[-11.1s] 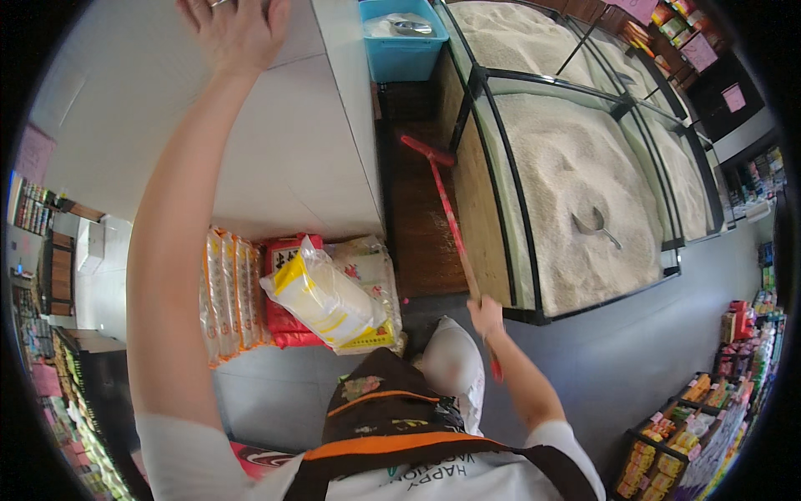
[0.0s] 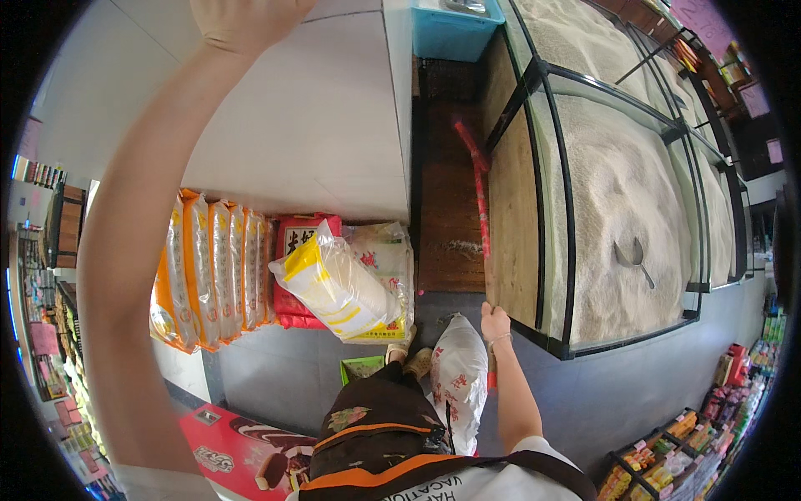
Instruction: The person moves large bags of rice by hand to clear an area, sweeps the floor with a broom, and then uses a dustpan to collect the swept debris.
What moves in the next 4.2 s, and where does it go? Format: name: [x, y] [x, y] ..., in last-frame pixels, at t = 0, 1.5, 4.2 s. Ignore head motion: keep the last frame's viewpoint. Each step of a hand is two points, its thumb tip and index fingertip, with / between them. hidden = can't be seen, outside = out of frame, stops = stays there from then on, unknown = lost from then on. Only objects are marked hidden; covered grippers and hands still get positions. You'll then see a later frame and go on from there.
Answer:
red broom with wooden handle: [486, 244] [469, 320] [484, 374]
right hand: [485, 305]/[489, 315] [464, 387]/[464, 387] [488, 415]/[479, 429]

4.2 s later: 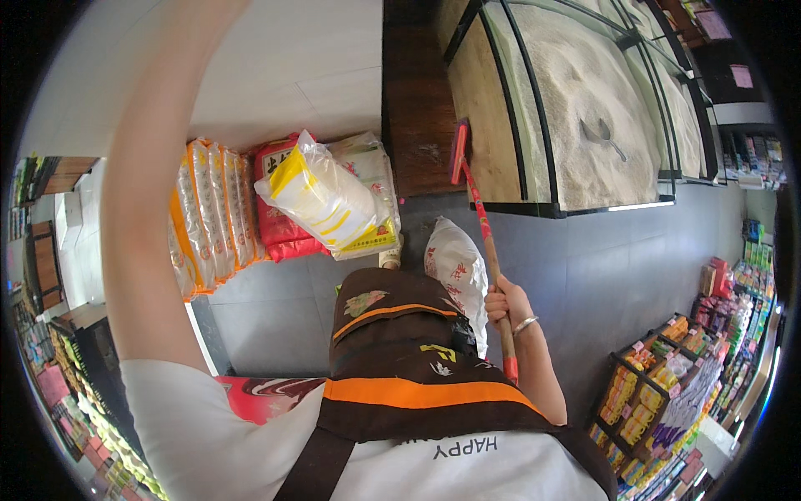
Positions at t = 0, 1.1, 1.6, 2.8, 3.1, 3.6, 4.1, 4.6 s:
red broom with wooden handle: [486, 232] [492, 247] [505, 251] [536, 266] [546, 256] [529, 232] [509, 202] [489, 234]
green long-handled dustpan: hidden [357, 326] [370, 319] [473, 319] [514, 274] [480, 262] [475, 245] [448, 240]
right hand: [499, 274]/[494, 290] [520, 262]/[521, 272] [519, 273]/[519, 280] [547, 308]/[550, 313] [551, 300]/[553, 306] [534, 276]/[538, 282] [510, 230]/[516, 240] [516, 274]/[521, 274]

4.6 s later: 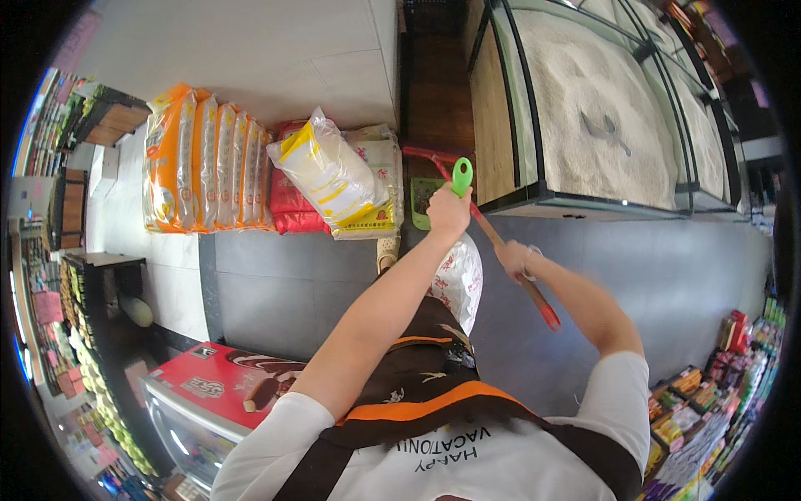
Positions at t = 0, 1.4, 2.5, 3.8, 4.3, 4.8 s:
red broom with wooden handle: [478, 217] [518, 203] [533, 239] [462, 229] [470, 289] [449, 256]
green long-handled dustpan: [423, 203] [431, 203] [438, 197] [322, 293] [311, 289] [319, 283]
left hand: [468, 189]/[455, 192] [479, 205]/[470, 202] [406, 215]/[399, 212] [181, 403]/[181, 399] [217, 367]/[217, 362] [256, 342]/[255, 338]
right hand: [503, 264]/[510, 265] [580, 244]/[595, 239] [573, 304]/[582, 311] [476, 274]/[486, 285] [501, 336]/[514, 344] [465, 306]/[469, 323]

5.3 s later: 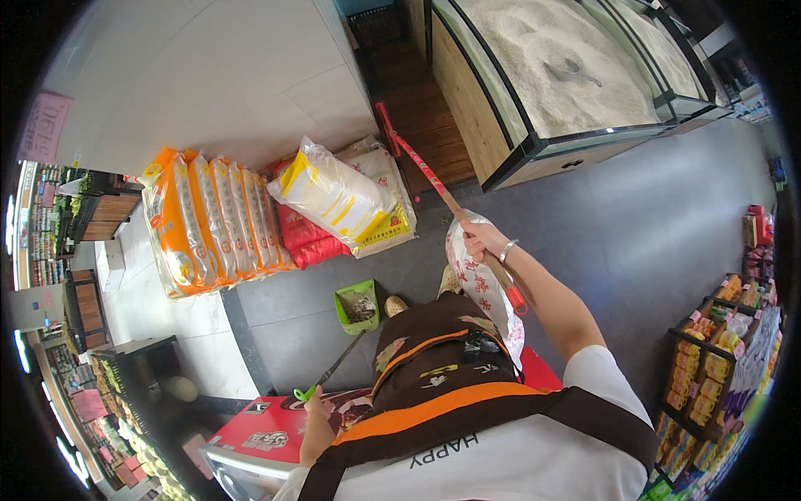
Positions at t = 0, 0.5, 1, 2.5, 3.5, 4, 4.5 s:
red broom with wooden handle: [441, 189] [426, 148] [404, 181] [394, 136] [388, 112] [393, 146] [395, 130]
left hand: [320, 387]/[317, 390] [344, 356]/[345, 358] [324, 276]/[324, 279] [402, 153]/[410, 167] [394, 121]/[401, 133] [399, 159]/[406, 173] [407, 145]/[408, 154]
right hand: [461, 221]/[468, 234] [436, 172]/[447, 172] [410, 232]/[414, 247] [426, 223]/[430, 234] [415, 185]/[420, 196] [413, 215]/[419, 229] [416, 185]/[421, 199]

